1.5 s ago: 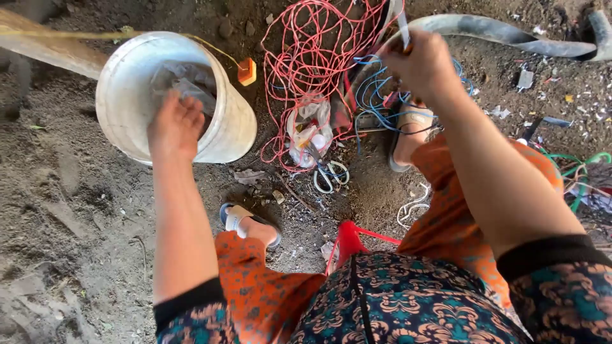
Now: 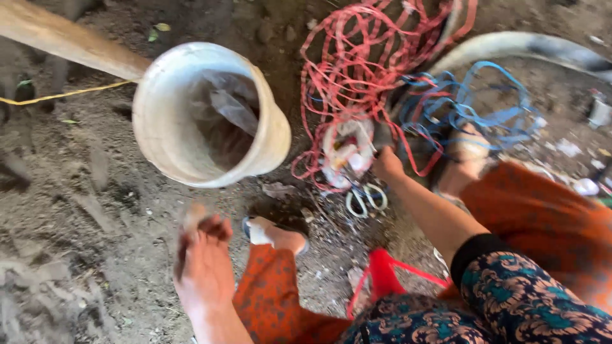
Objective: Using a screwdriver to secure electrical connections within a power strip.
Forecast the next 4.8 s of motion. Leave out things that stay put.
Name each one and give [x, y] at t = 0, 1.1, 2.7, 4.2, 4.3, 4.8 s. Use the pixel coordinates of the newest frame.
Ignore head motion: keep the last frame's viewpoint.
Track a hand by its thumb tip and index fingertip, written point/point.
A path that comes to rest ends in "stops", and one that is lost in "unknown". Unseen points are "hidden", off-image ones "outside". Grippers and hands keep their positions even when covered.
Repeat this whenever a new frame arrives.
orange and yellow socket block with yellow cord: hidden outside [230, 195] [198, 239] [185, 235] [219, 182]
orange and black screwdriver: [377, 157] [368, 169] stops
left hand: [196, 236]/[202, 227] outside [228, 233]/[239, 225] [189, 248]/[202, 220] [179, 239]/[191, 218] [187, 209]/[193, 187]
right hand: [372, 159]/[379, 155] [340, 76]/[333, 77] [275, 221]/[269, 181] [371, 155]/[375, 157] [360, 149]/[365, 150] [209, 213]/[219, 170]

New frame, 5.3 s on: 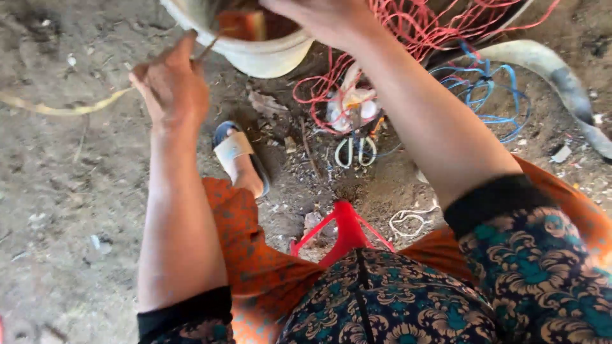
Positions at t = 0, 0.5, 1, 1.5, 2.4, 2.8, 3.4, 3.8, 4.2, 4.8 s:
orange and yellow socket block with yellow cord: [241, 25] [242, 47] [238, 32] stops
cream power strip with blue cord: hidden hidden [414, 120] [446, 107] [413, 96] [307, 58] [81, 199] [141, 187] [172, 177] [221, 166]
tangled red wire: [411, 29] [411, 29] [411, 29] [411, 29] [492, 36] [472, 62] outside stops
left hand: [201, 63]/[197, 34] [202, 70]/[181, 22] [243, 52]/outside [362, 192]/[357, 164] [416, 143]/[374, 72] [294, 101]/[212, 26] [38, 194]/[101, 124] [64, 170]/[152, 122] [87, 161]/[173, 105] [129, 144]/[223, 87]

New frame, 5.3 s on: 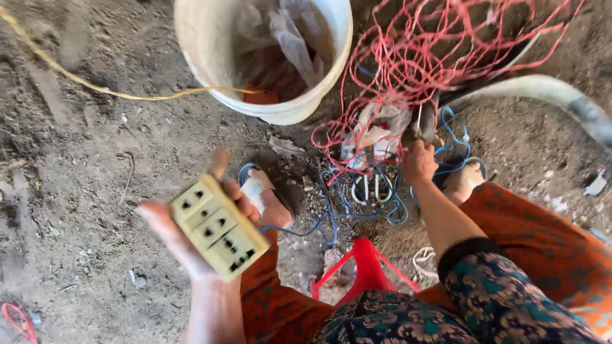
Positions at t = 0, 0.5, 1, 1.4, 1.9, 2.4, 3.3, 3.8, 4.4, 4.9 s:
cream power strip with blue cord: [218, 227] [283, 233] [345, 189] [363, 175] [388, 195] [369, 170] [360, 176] [349, 182] [337, 182] [337, 181]
orange and black screwdriver: [419, 139] [570, 153] hidden hidden hidden hidden hidden hidden outside [602, 343]
left hand: [144, 208]/[225, 157] [191, 221]/[300, 184] [287, 146]/[368, 157] [302, 120]/[391, 138] [336, 145]/[416, 165] [332, 126]/[376, 121] [316, 141]/[365, 120] [331, 137]/[355, 124] [332, 134]/[347, 124] [329, 129]/[342, 116]
right hand: [409, 157]/[411, 149] [556, 100]/[540, 84] [565, 183]/[610, 124] outside [564, 335]/outside [512, 315]/[538, 300] [507, 298]/[546, 261] [521, 269]/[497, 232] [481, 238]/[463, 200] [470, 209]/[465, 190]

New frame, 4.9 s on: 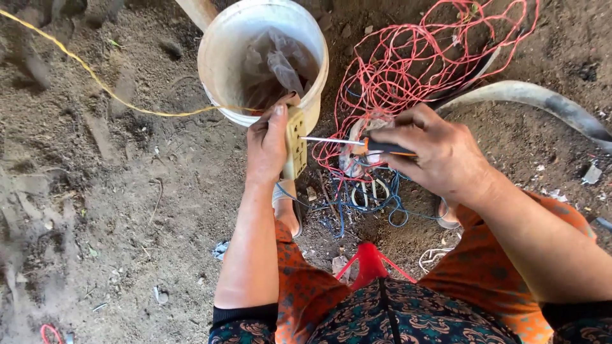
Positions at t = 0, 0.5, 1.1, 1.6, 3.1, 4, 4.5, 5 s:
cream power strip with blue cord: [295, 142] [297, 140] [289, 143] [284, 140] [274, 145] [279, 136] [273, 129] [280, 137]
orange and black screwdriver: [375, 146] [379, 145] [376, 153] [373, 167] [379, 191] [358, 188] [357, 149] [345, 187]
left hand: [279, 99]/[296, 99] [277, 104]/[289, 111] [251, 109]/[288, 115] [243, 113]/[288, 115] [232, 116]/[278, 109] [236, 110]/[275, 88] [223, 112]/[263, 92] [232, 108]/[276, 101]
right hand: [388, 149]/[381, 135] [377, 152]/[374, 136] [374, 155]/[367, 141] [388, 191]/[389, 170] [399, 208]/[411, 198] [380, 217]/[392, 222] [397, 164]/[387, 142] [361, 229]/[383, 200]

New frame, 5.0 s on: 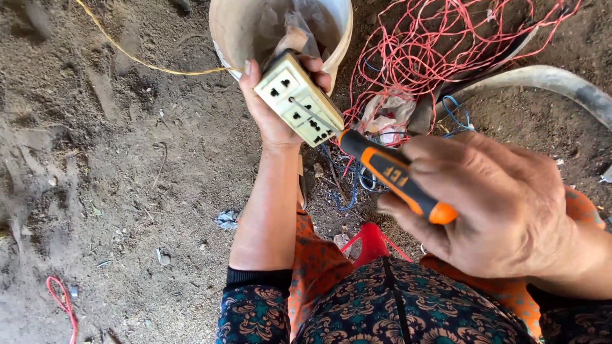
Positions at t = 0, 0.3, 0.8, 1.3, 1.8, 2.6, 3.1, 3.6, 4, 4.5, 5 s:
cream power strip with blue cord: [298, 100] [303, 103] [292, 95] [251, 82] [283, 81] [285, 80] [292, 80] [298, 74] [333, 87] [356, 102] [350, 89]
orange and black screwdriver: [373, 158] [374, 164] [367, 169] [318, 165] [363, 149] [394, 151] [374, 152] [402, 97] [432, 78] [446, 78] [401, 76]
left hand: [248, 62]/[298, 57] [256, 62]/[309, 65] [241, 57]/[297, 50] [194, 59]/[244, 36] [232, 47]/[283, 36] [232, 43]/[287, 36] [246, 47]/[292, 30] [260, 39]/[288, 14] [317, 53]/[337, 34] [357, 81]/[352, 60] [314, 75]/[330, 18]
right hand: [385, 204]/[415, 174] [386, 212]/[403, 173] [394, 225]/[395, 218] [345, 237]/[345, 229] [394, 198]/[381, 194] [440, 199]/[429, 172] [406, 198]/[392, 169] [427, 117]/[407, 88] [460, 95]/[444, 56] [471, 88]/[459, 64] [384, 105]/[380, 118]

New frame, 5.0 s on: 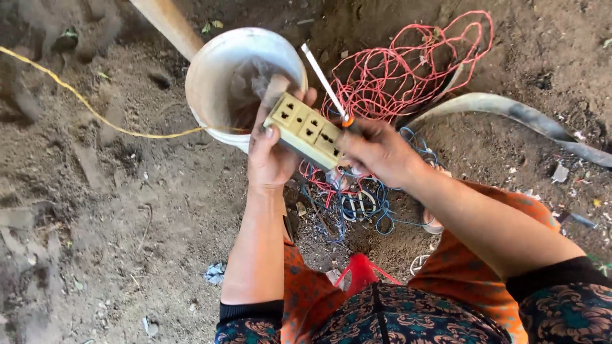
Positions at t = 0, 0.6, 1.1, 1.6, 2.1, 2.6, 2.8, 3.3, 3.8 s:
cream power strip with blue cord: [306, 131] [324, 121] [344, 132] [302, 157] [258, 159] [251, 165] [256, 166] [287, 140] [285, 145]
orange and black screwdriver: [344, 117] [359, 120] [384, 138] [349, 160] [356, 177] [326, 197] [328, 194] [342, 182] [357, 160]
left hand: [275, 124]/[282, 81] [287, 149]/[287, 139] [324, 162]/[312, 156] [261, 162]/[308, 123] [207, 152]/[278, 152] [199, 158]/[265, 148] [204, 157]/[271, 145] [251, 137]/[290, 120] [271, 131]/[296, 131]
right hand: [335, 140]/[336, 150] [341, 151]/[349, 104] [357, 164]/[373, 117] [324, 189]/[334, 138] [369, 191]/[352, 164] [348, 205]/[331, 190] [350, 202]/[331, 187] [380, 195]/[347, 172] [374, 161]/[391, 168]

